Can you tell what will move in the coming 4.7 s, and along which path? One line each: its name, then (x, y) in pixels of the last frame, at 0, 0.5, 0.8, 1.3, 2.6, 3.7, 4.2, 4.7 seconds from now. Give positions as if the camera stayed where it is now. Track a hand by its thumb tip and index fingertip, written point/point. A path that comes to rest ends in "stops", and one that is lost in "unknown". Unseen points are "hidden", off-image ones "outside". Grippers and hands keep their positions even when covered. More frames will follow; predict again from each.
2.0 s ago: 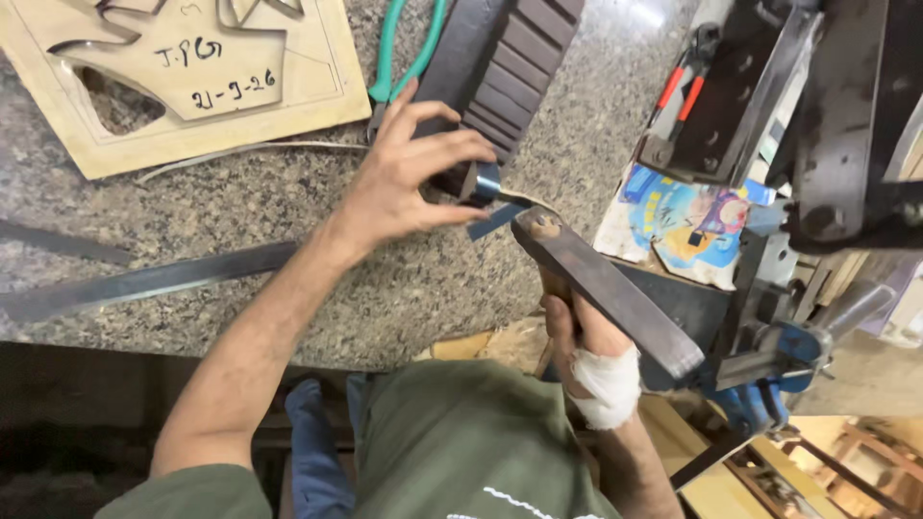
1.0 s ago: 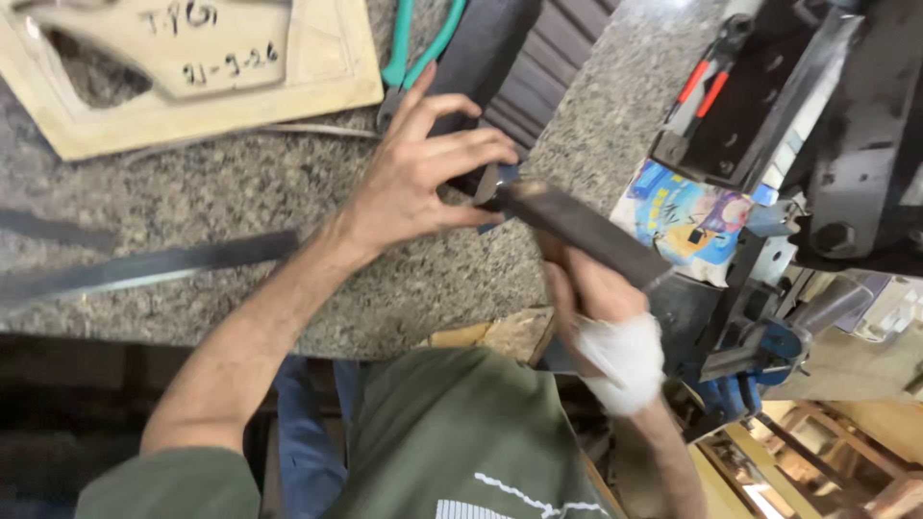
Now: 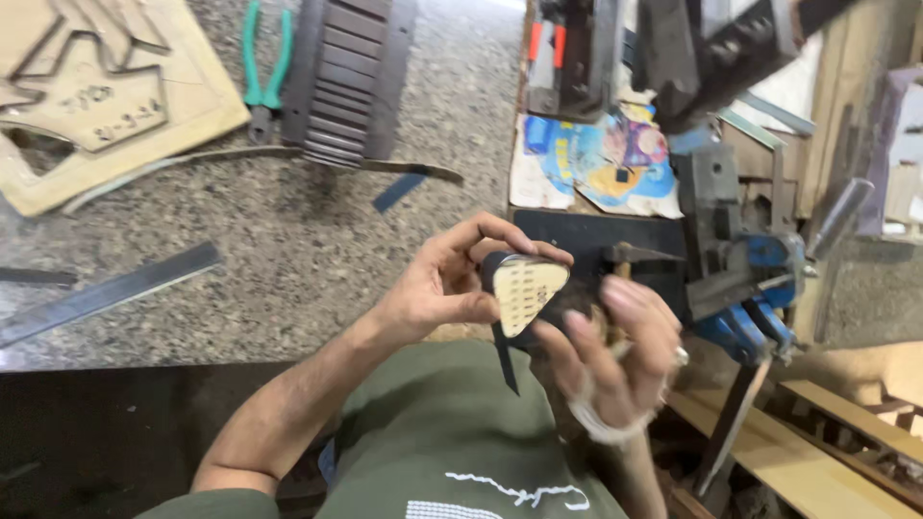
hammer with wooden handle: (622, 271) (622, 271) (622, 271) (622, 271) (617, 287) (464, 102) (425, 70) (427, 78)
bent blue steel strip: (492, 274) (675, 322) (695, 336) (717, 349) (382, 123) (387, 48) (369, 30) (380, 14)
rounded triangular wooden template: (525, 290) (620, 326) (635, 342) (647, 357) hidden (392, 100) (382, 97) (390, 84)
left hand: (495, 310)/(526, 247) (636, 360)/(644, 310) (659, 368)/(664, 325) (679, 386)/(685, 340) (417, 177)/(372, 100) (397, 106)/(387, 40) (387, 102)/(369, 30) (390, 100)/(376, 31)
right hand: (550, 314)/(580, 300) (658, 338)/(652, 315) (681, 356)/(675, 330) (695, 374)/(694, 345) (602, 297)/(635, 279) (484, 169)/(483, 105) (448, 131)/(435, 63) (439, 128)/(418, 66)

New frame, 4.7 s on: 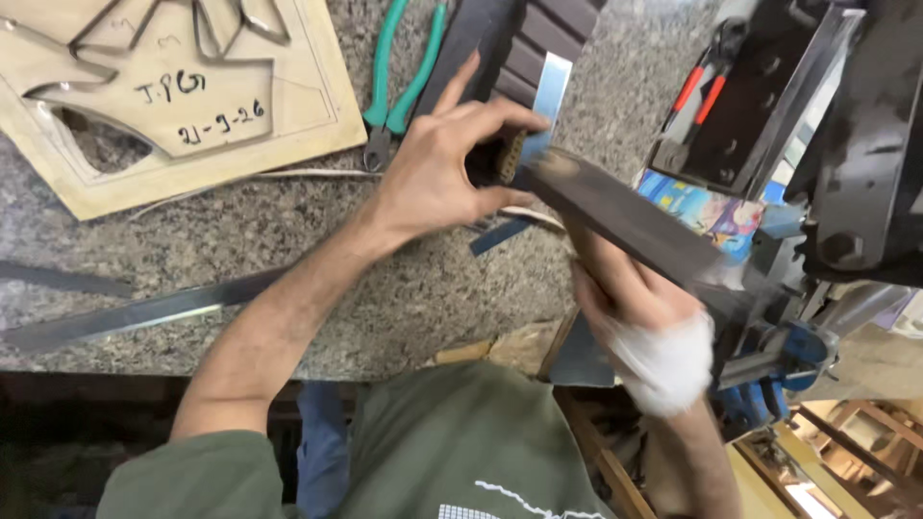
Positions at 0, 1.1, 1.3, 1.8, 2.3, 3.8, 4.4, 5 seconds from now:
hammer with wooden handle: (594, 239) (633, 389) stops
bent blue steel strip: (545, 115) (681, 471) (694, 460) (756, 512) (771, 484) (755, 315) (771, 324) (888, 452)
rounded triangular wooden template: (511, 157) (581, 414) (601, 401) (648, 429) (673, 430) (644, 380) stops
steel lever of bending machine: (702, 494) (702, 494) (702, 494) (702, 494) (702, 494) (617, 459) (617, 454) (672, 475)
left hand: (525, 215)/(536, 140) outside/(658, 468) (621, 484)/(647, 442) outside/(714, 490) (726, 509)/(730, 481) (742, 303)/(752, 312) (752, 318)/(766, 324) (856, 469)/(861, 452)
right hand: (579, 274)/(587, 221) (661, 497)/(675, 485) (669, 497)/(684, 486) outside/(743, 492) (754, 514)/(768, 491) (629, 500)/(637, 495) (616, 496)/(626, 488) (691, 440)/(699, 430)

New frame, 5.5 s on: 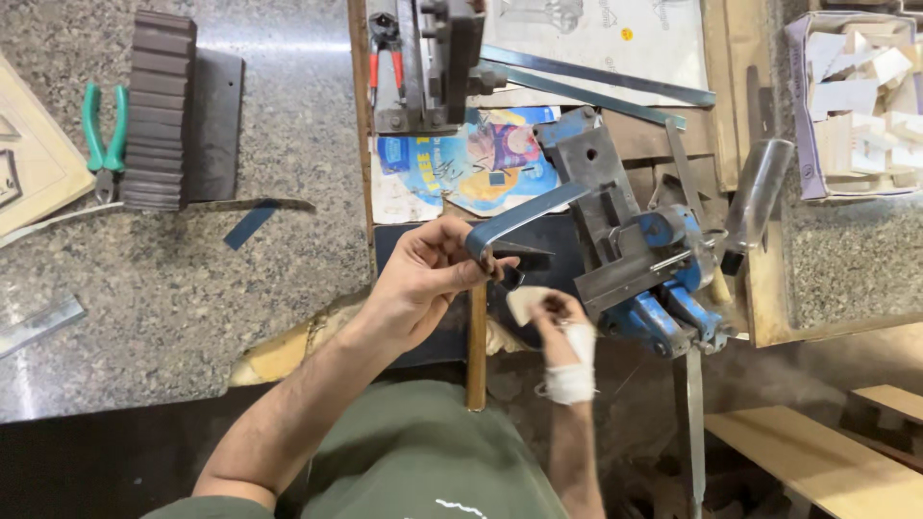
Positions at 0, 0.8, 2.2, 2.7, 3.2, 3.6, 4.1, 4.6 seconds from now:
bent blue steel strip: (508, 222) (538, 299) (562, 347) (579, 318) (581, 321) (526, 285) (575, 225) (623, 175)
rounded triangular wooden template: (526, 303) (539, 334) (593, 370) (573, 346) (578, 349) (555, 328) (521, 290) (521, 290)
steel lever of bending machine: (692, 425) (692, 425) (692, 425) (692, 425) (692, 425) (692, 425) (692, 425) (668, 429)
left hand: (479, 267)/(477, 250) (486, 332)/(499, 291) (532, 353)/(545, 310) (544, 362)/(560, 308) (535, 359)/(562, 314) (515, 314)/(513, 292) (556, 255)/(561, 234) (611, 179)/(626, 167)
right hand: (531, 304)/(542, 290) (551, 341)/(558, 307) (553, 357)/(567, 326) (588, 362)/(575, 326) (593, 363)/(580, 326) (576, 342)/(553, 324) (558, 313)/(561, 317) (685, 478)/(699, 473)

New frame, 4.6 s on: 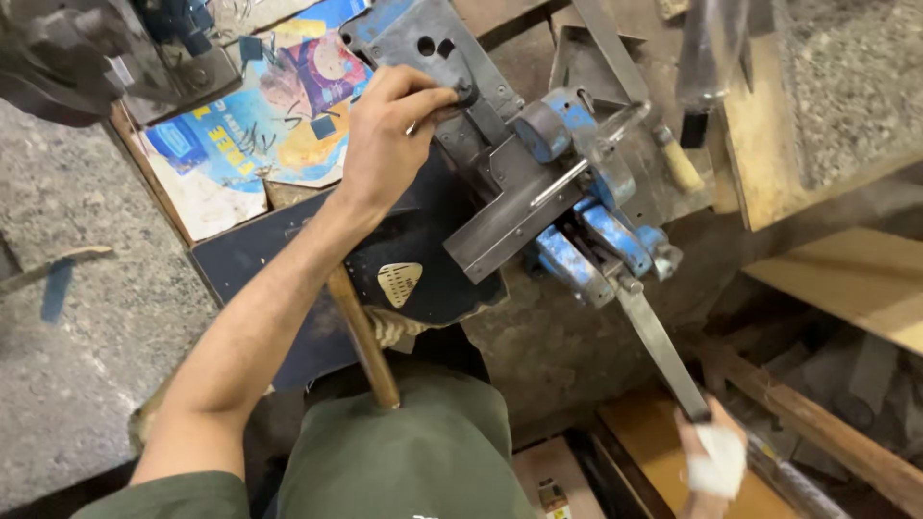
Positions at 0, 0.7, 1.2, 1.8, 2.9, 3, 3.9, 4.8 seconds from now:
bent blue steel strip: (459, 98) (472, 87) (485, 64) (263, 270) (157, 350) (152, 351) (254, 447) (246, 479)
rounded triangular wooden template: (398, 281) (398, 281) (398, 281) (417, 286) (390, 280) (382, 288) (304, 463) (285, 478)
steel lever of bending machine: (662, 350) (671, 364) (676, 355) (672, 367) stops
left hand: (447, 108)/(456, 86) (434, 96)/(465, 79) (444, 82)/(460, 73) (241, 310)/(249, 239) (153, 391)/(136, 341) (158, 399)/(139, 348) (243, 487)/(226, 462) outside/(185, 506)
right hand: (679, 409)/(698, 398) (696, 419)/(718, 410) (690, 417)/(712, 404) (395, 304)/(431, 280) (371, 302)/(397, 274) (360, 317)/(383, 281) (295, 511)/(302, 481) (299, 489)/(313, 466)

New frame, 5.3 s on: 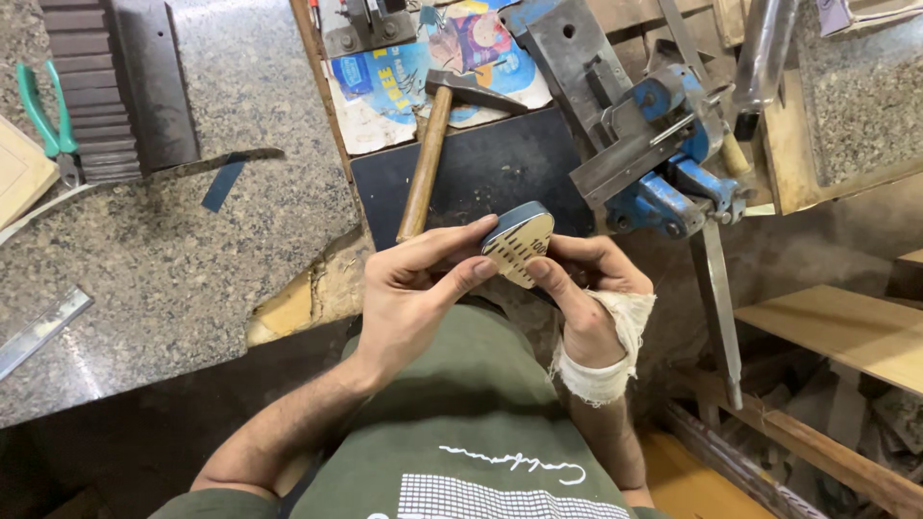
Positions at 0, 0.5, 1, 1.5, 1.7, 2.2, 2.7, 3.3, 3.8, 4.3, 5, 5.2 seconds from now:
bent blue steel strip: (515, 219) (568, 256) (557, 227) (558, 226) (558, 229) (589, 142) (621, 54) (617, 60) (612, 60) (598, 70) (579, 65) (604, 61)
rounded triangular wooden template: (521, 249) (528, 257) (536, 264) (537, 265) (538, 269) (522, 219) (517, 209) stops
steel lever of bending machine: (717, 310) (717, 310) (717, 310) (717, 310) (717, 310) (717, 310) (705, 323) (701, 343) (703, 336) (707, 332) (715, 305) (715, 302)
left hand: (484, 265)/(488, 222) (491, 261)/(497, 219) (507, 264)/(514, 233) (518, 260)/(525, 229) (519, 256)/(529, 241) (555, 179)/(559, 150) (593, 78)/(605, 55) (583, 73)/(597, 63) (580, 72)/(595, 64) (566, 82)/(587, 69) (561, 67)/(571, 55) (584, 55)/(586, 47)
right hand: (537, 262)/(553, 242) (531, 265)/(537, 241) (551, 267)/(547, 242) (551, 271)/(552, 247) (550, 272)/(555, 247) (538, 226)/(549, 205) (715, 369)/(730, 368) (732, 394)/(746, 388) (729, 390)/(743, 382) (734, 388)/(745, 388) (740, 375)/(750, 368) (721, 366)/(737, 364)

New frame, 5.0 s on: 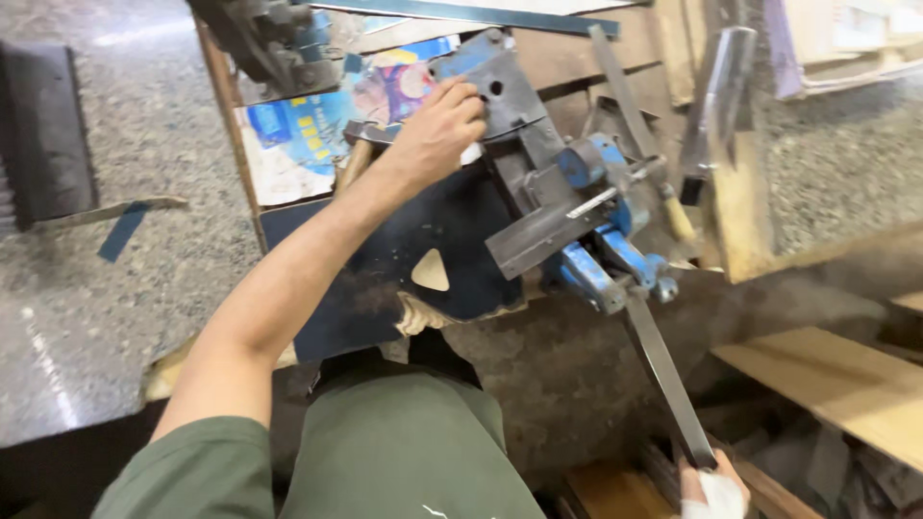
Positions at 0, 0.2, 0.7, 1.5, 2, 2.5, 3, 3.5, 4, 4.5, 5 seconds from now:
bent blue steel strip: (490, 137) (499, 143) (365, 218) (319, 347) (321, 371) (328, 381) (336, 376) (338, 378) (354, 346) (355, 315) (359, 328)
rounded triangular wooden template: (430, 271) (430, 271) (430, 271) (365, 365) (375, 383) (375, 394) (385, 388) (382, 388) (374, 371) (359, 363) (378, 374)
steel lever of bending machine: (665, 375) (663, 372) (650, 423) stops
left hand: (473, 137)/(481, 127) (478, 137)/(479, 129) (314, 235)/(349, 234) (250, 373)/(284, 362) (255, 411)/(292, 384) (276, 445)/(299, 389) (279, 450)/(310, 377) (289, 436)/(319, 370) (307, 394)/(347, 344) (307, 365)/(352, 320) (326, 385)/(365, 351)
right hand: (684, 453)/(697, 446) (664, 442)/(683, 441) (454, 319)/(477, 295) (350, 393)/(371, 371) (364, 414)/(378, 394) (362, 424)/(380, 413) (376, 416)/(392, 408) (368, 409)/(383, 387) (367, 391)/(381, 375) (324, 397)/(345, 351) (328, 398)/(362, 357)

